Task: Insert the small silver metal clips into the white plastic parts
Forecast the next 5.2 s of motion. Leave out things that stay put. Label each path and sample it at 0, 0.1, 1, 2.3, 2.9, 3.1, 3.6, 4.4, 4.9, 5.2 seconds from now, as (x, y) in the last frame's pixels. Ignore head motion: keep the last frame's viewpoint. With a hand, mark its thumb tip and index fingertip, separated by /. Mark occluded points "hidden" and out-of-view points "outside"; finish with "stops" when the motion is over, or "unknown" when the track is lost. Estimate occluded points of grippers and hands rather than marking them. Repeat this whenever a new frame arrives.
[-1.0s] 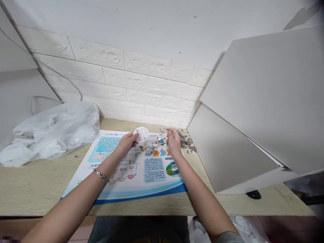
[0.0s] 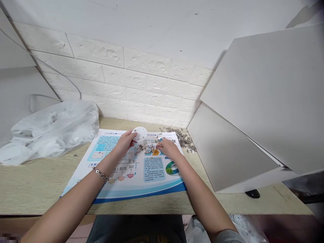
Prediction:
round white plastic part: (140, 134) (141, 136) (145, 140) (149, 147) stops
small silver metal clip: hidden hidden (156, 144) (151, 141) stops
left hand: (138, 135)/(140, 132) (139, 136)/(141, 133) (143, 140)/(144, 136) (150, 146)/(152, 147) (150, 147)/(152, 147) (150, 145)/(151, 146) (150, 145)/(153, 142) (151, 143)/(153, 141) (149, 142)/(150, 142) (149, 142)/(150, 142)
right hand: (159, 147)/(159, 150) (159, 146)/(159, 150) (158, 146)/(160, 152) (153, 142)/(150, 141) (151, 145)/(147, 143) (152, 143)/(148, 140) (155, 141)/(153, 143) (155, 143)/(153, 143) stops

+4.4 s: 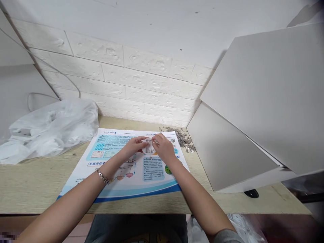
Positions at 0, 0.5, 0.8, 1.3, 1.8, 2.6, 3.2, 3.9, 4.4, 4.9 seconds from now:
left hand: (150, 143)/(153, 140) (148, 141)/(149, 142) (149, 142)/(149, 141) (148, 141)/(148, 141) (148, 141)/(149, 141) (148, 141)/(150, 141) (150, 143)/(151, 144) (156, 149)/(158, 146) (155, 150)/(159, 145) (156, 148)/(158, 143)
right hand: (155, 142)/(152, 143) (151, 144)/(148, 144) (152, 142)/(150, 143) (152, 141)/(151, 142) (150, 140)/(151, 141) (152, 140)/(150, 142) (157, 136)/(155, 139) (154, 134)/(154, 144) (152, 136)/(153, 145) (161, 131)/(158, 142)

